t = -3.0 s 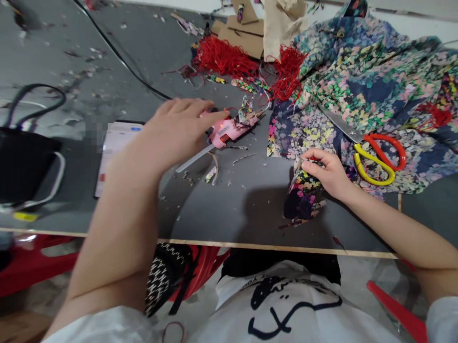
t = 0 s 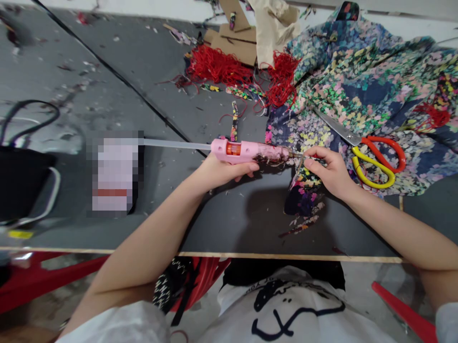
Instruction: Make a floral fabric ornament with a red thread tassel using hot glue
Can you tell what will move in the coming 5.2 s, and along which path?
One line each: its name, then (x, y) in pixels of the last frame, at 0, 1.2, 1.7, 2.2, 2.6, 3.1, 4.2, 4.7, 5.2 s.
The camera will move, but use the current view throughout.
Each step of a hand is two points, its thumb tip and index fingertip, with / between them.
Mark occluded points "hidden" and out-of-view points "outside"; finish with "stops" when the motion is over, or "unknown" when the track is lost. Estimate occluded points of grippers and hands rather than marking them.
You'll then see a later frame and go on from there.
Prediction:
small floral fabric piece: (303, 188) (300, 185) (300, 184) (299, 183) (299, 181) (299, 180) (297, 173) (298, 171) (298, 168)
left hand: (260, 167)/(254, 167) (261, 168)/(262, 161) (258, 169)/(260, 162) (258, 170)/(263, 161) (260, 170)/(268, 153) (261, 171)/(266, 157) (257, 170)/(264, 153) (258, 171)/(265, 155) (257, 170)/(262, 160)
right hand: (301, 160)/(301, 163) (302, 159)/(301, 161) (303, 158)/(303, 161) (304, 157)/(303, 159) (306, 156)/(305, 159) (307, 154)/(306, 158) (310, 151)/(306, 152) (310, 150)/(306, 150) (313, 148)/(310, 148)

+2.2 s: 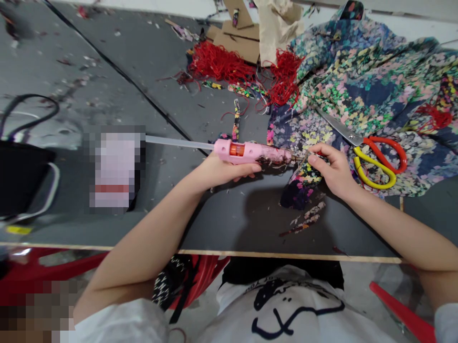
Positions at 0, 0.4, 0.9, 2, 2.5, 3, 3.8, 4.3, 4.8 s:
small floral fabric piece: (301, 182) (300, 180) (301, 179) (299, 173) (300, 170) (300, 168) (302, 163) stops
left hand: (260, 169)/(265, 160) (261, 169)/(269, 151) (262, 170)/(268, 156) (259, 169)/(265, 152) (260, 169)/(266, 154) (259, 169)/(263, 158) (258, 168)/(260, 161) (257, 165)/(255, 163) (259, 166)/(250, 169)
right hand: (306, 157)/(305, 158) (308, 155)/(306, 158) (309, 153)/(308, 158) (312, 151)/(308, 152) (313, 149)/(308, 149) (316, 147)/(312, 148) (323, 146)/(316, 142) (325, 147)/(320, 142) (321, 149)/(316, 146)

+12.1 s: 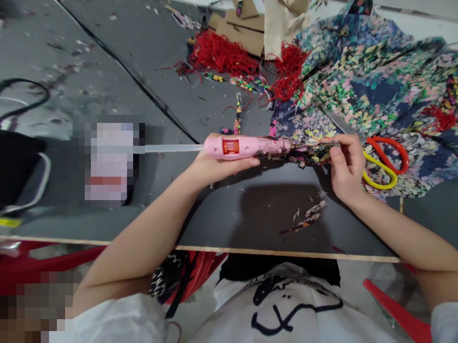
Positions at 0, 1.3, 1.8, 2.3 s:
small floral fabric piece: (309, 152) (313, 151) (316, 150) (319, 149)
left hand: (261, 163)/(258, 152) (260, 159)/(245, 161) (257, 158)/(250, 159) (257, 155)/(253, 151)
right hand: (332, 150)/(328, 141) (342, 147)/(335, 138) unknown

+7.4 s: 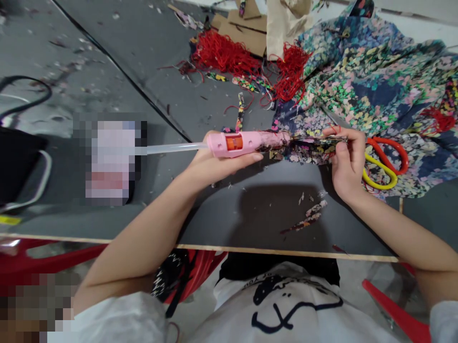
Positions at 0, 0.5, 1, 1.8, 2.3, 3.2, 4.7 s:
pink hot glue gun: (249, 141) (241, 131) (217, 100) (219, 83) stops
small floral fabric piece: (313, 150) (313, 150) (312, 150) (298, 159) (294, 161) (295, 162) (293, 167)
left hand: (268, 160)/(246, 165) (258, 147)/(252, 139) (233, 108)/(199, 86) (282, 159)/(284, 155) (280, 164)/(278, 157) (281, 166)/(278, 163) (282, 168)/(281, 165)

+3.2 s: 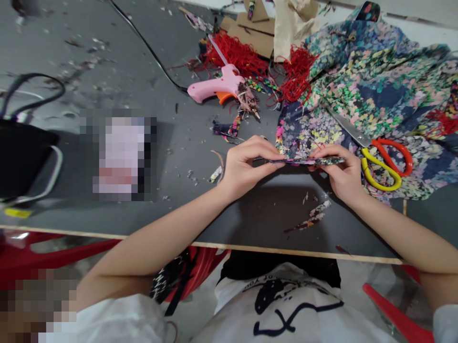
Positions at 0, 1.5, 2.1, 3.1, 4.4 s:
small floral fabric piece: (301, 162) (298, 166) (299, 167) (296, 168) (295, 171)
left hand: (287, 165)/(284, 162) (288, 167)/(287, 164) (269, 159)/(271, 159) (283, 166)/(285, 165) (283, 167)/(285, 167)
right hand: (316, 163)/(316, 159) (314, 168)/(309, 167) (313, 170)/(307, 167) (313, 170)/(307, 168) (311, 171)/(303, 170)

